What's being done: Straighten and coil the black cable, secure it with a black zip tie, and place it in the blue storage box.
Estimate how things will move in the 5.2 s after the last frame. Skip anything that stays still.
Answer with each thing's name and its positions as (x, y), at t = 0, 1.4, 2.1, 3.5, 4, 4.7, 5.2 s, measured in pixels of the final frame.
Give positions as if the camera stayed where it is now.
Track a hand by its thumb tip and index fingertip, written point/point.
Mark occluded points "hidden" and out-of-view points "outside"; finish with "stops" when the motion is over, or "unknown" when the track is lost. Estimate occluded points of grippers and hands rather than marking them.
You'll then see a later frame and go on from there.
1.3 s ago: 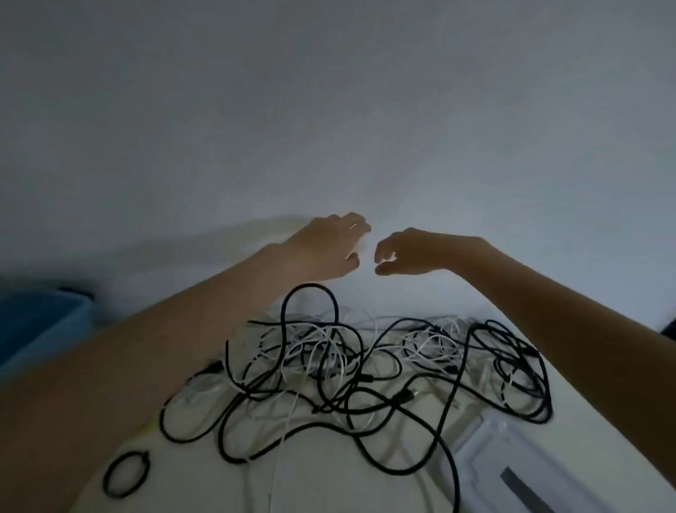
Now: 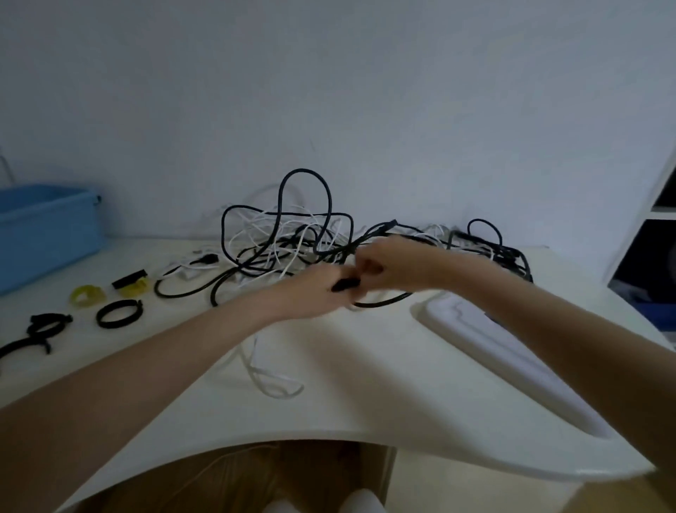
thick black HDMI cable: (346, 283) (360, 220) (326, 175) (318, 217) (373, 173) (358, 79) (341, 112)
left hand: (366, 290)/(368, 292) (332, 133)/(350, 158) (262, 37)/(293, 50) (361, 154)/(363, 187) (327, 188)/(325, 231) (307, 36)/(313, 68) outside/(307, 17)
right hand: (355, 280)/(359, 277) (353, 186)/(353, 185) (340, 229)/(342, 236) (330, 209)/(332, 210) (405, 176)/(428, 180) (369, 118)/(372, 141) (386, 197)/(386, 207)

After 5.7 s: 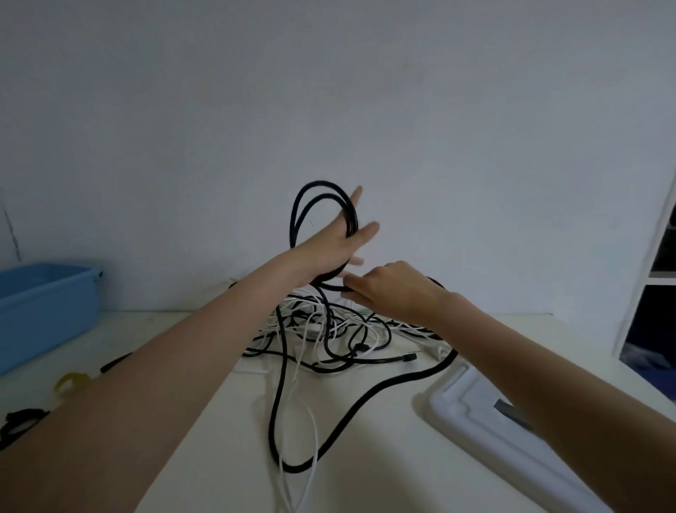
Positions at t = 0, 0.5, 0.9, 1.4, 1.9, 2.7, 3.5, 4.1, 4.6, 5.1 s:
thick black HDMI cable: (333, 273) (324, 280) (340, 153) (340, 234) (348, 253) (328, 238) (341, 257) (332, 243) (317, 247) (338, 268)
left hand: (381, 220)/(363, 183) (335, 297)/(305, 306) (266, 194)/(270, 216) (311, 226)/(318, 245) (378, 268)/(378, 292) (314, 164)/(313, 162) (365, 238)/(365, 248) (347, 243)/(324, 267) (310, 250)/(288, 259) (329, 300)/(305, 299)
right hand: (339, 288)/(349, 280) (411, 260)/(434, 247) (516, 109)/(500, 120) (437, 259)/(443, 262) (380, 208)/(390, 227) (355, 289)/(367, 308) (377, 229)/(356, 270) (376, 243)/(386, 259) (402, 202)/(411, 223) (374, 229)/(375, 234)

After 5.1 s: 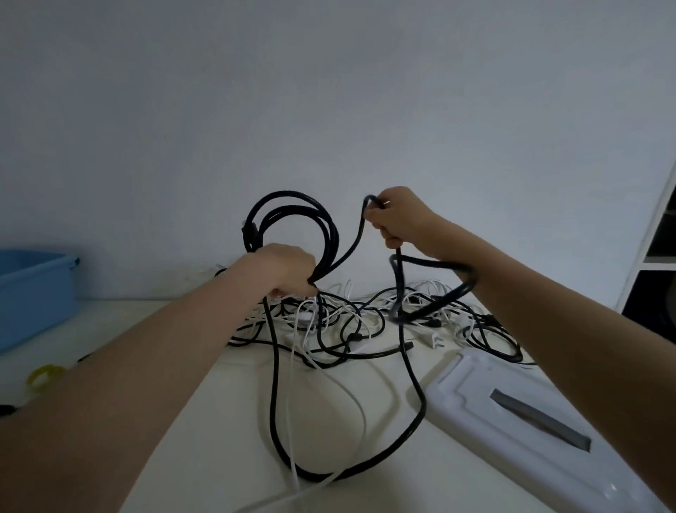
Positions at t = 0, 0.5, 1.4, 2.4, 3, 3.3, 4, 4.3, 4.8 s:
thick black HDMI cable: (330, 254) (320, 239) (311, 221) (282, 196) (306, 258) (332, 256) (355, 247) (353, 237) (350, 246)
left hand: (320, 288)/(295, 287) (332, 267)/(309, 272) (327, 217)/(298, 223) (264, 136)/(261, 141) (334, 198)/(328, 223) (342, 198)/(341, 223) (340, 219)/(337, 218) (339, 208)/(337, 213) (338, 218)/(339, 218)
right hand: (368, 212)/(369, 217) (392, 219)/(395, 223) (320, 235)/(329, 223) (420, 248)/(398, 241) (371, 210)/(393, 225) (359, 220)/(342, 217) (362, 204)/(387, 201) (363, 198)/(379, 196) (365, 216)/(369, 195)

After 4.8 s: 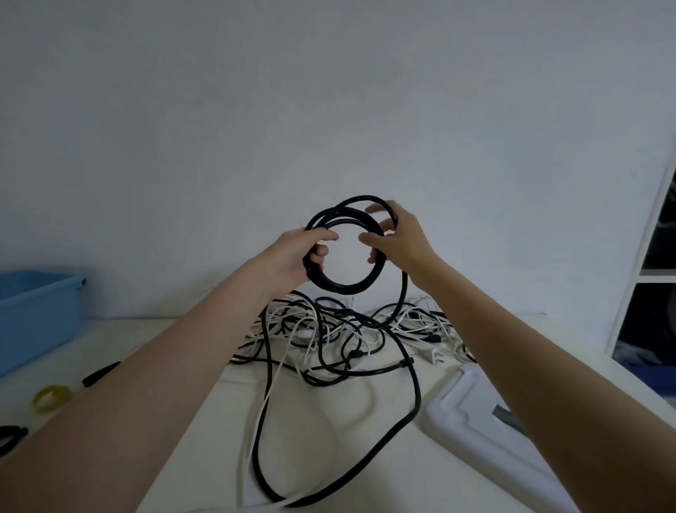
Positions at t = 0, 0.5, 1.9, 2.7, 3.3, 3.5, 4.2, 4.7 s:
thick black HDMI cable: (349, 264) (348, 246) (323, 253) (372, 192) (364, 223) (401, 225) (365, 199) (340, 260)
left hand: (337, 238)/(338, 238) (328, 220)/(330, 216) (297, 202)/(296, 208) (381, 228)/(381, 225) (276, 223)/(289, 230) (224, 253)/(236, 251) (257, 254)/(261, 253) (344, 232)/(340, 221)
right hand: (362, 236)/(366, 215) (390, 188)/(361, 211) (338, 233)/(336, 242) (389, 161)/(402, 175) (382, 192)/(393, 200) (430, 201)/(434, 207) (360, 161)/(364, 164) (335, 219)/(343, 221)

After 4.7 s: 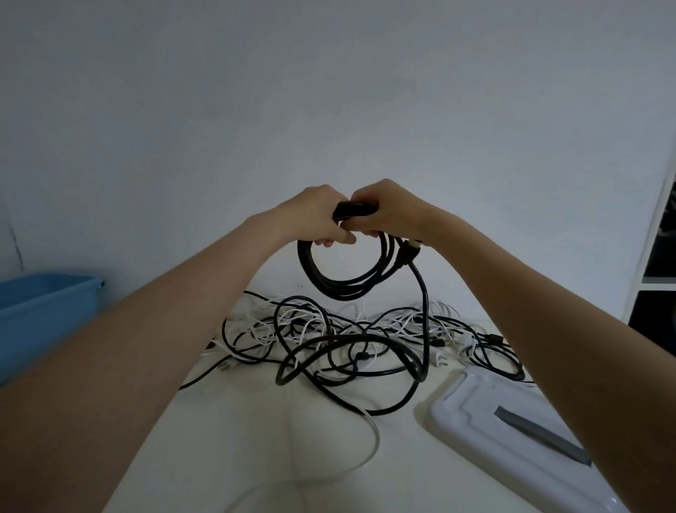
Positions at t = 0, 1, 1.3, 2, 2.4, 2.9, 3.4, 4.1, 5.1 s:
thick black HDMI cable: (349, 264) (360, 249) (348, 253) (252, 175) (250, 204) (295, 233) (316, 223) (332, 204) (416, 209)
left hand: (352, 239)/(348, 228) (332, 226)/(338, 170) (331, 199)/(335, 204) (217, 182)/(214, 179) (218, 221)/(221, 215) (253, 220)/(259, 223) (292, 229)/(294, 228) (317, 209)/(338, 223) (367, 266)/(364, 251)
right hand: (344, 226)/(352, 228) (350, 211)/(358, 209) (346, 205)/(341, 202) (443, 157)/(440, 178) (374, 243)/(390, 251) (285, 239)/(313, 241) (312, 232)/(303, 235) (315, 229)/(313, 213) (404, 195)/(398, 192)

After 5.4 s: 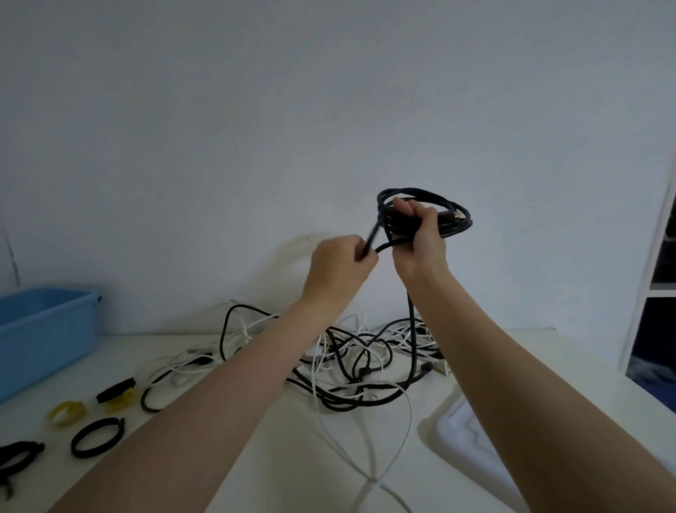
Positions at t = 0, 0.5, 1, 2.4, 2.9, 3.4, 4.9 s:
thick black HDMI cable: (419, 219) (363, 242) (340, 286) (351, 234) (368, 260) (396, 284) (374, 206)
left hand: (370, 246)/(368, 259) (278, 244)/(285, 232) (319, 226)/(323, 243) (330, 230)/(327, 229) (318, 324)/(320, 334) (352, 297)/(362, 271) (367, 319)/(364, 325)
right hand: (407, 207)/(404, 202) (377, 230)/(383, 237) (345, 271)/(348, 279) (367, 222)/(373, 224) (359, 238)/(367, 237) (372, 262)/(373, 261) (380, 208)/(402, 206)

